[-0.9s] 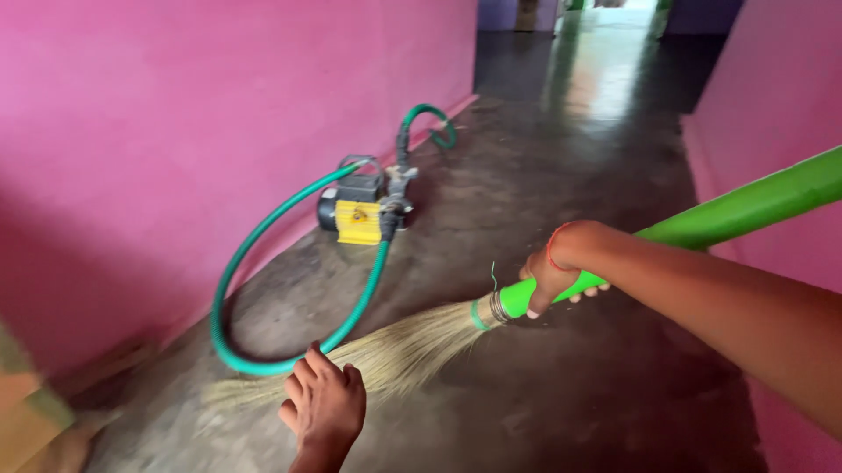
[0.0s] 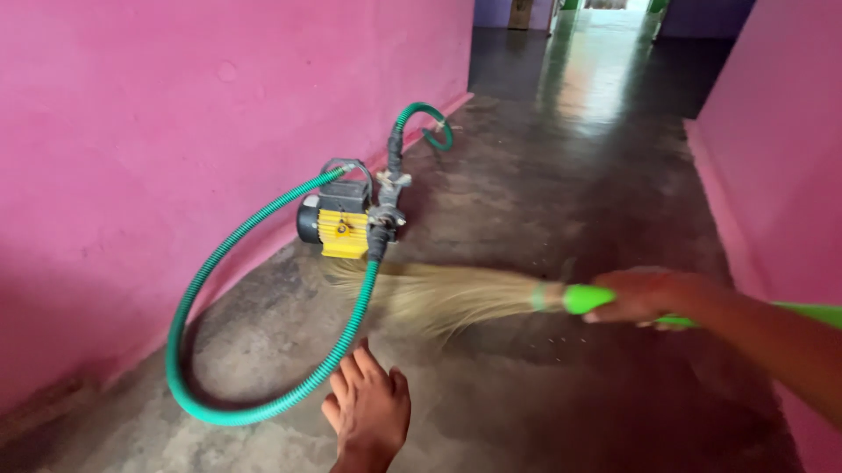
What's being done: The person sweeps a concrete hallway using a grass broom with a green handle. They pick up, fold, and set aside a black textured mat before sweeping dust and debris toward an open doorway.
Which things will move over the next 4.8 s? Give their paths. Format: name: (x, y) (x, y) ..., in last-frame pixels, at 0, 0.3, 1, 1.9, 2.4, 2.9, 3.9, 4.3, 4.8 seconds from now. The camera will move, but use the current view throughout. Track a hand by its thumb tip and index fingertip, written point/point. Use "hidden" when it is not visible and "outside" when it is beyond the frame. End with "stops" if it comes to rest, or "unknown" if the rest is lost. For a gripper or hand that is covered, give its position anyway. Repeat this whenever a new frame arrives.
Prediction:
grass broom with green handle: (585, 300) (609, 244) (542, 271) (563, 189) (681, 230) outside hidden hidden hidden
left hand: (398, 373)/(362, 341) (379, 351)/(344, 327) (431, 289)/(401, 265) (508, 230)/(492, 241) (697, 234)/(703, 260) outside unknown
right hand: (584, 321)/(583, 303) (597, 264)/(612, 255) (535, 282)/(549, 286) (551, 187)/(546, 207) (719, 255)/(707, 270) outside unknown

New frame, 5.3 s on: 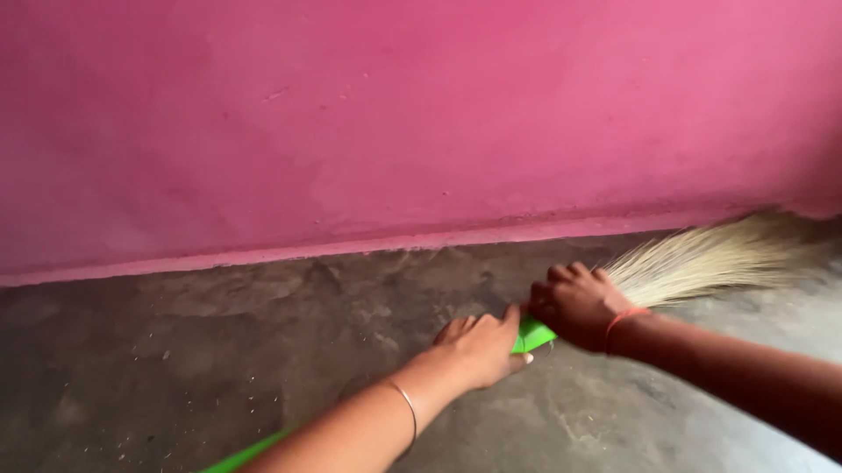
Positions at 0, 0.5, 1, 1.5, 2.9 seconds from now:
grass broom with green handle: (537, 331) (346, 358) (149, 443) (230, 456) (313, 464)
left hand: (527, 359)/(510, 316) (345, 384)/(324, 355) (165, 456)/outside outside outside/(286, 470)
right hand: (538, 313)/(538, 299) (427, 352)/(429, 349) (370, 382)/(365, 377) (272, 388)/(261, 373) (294, 376)/(283, 368)

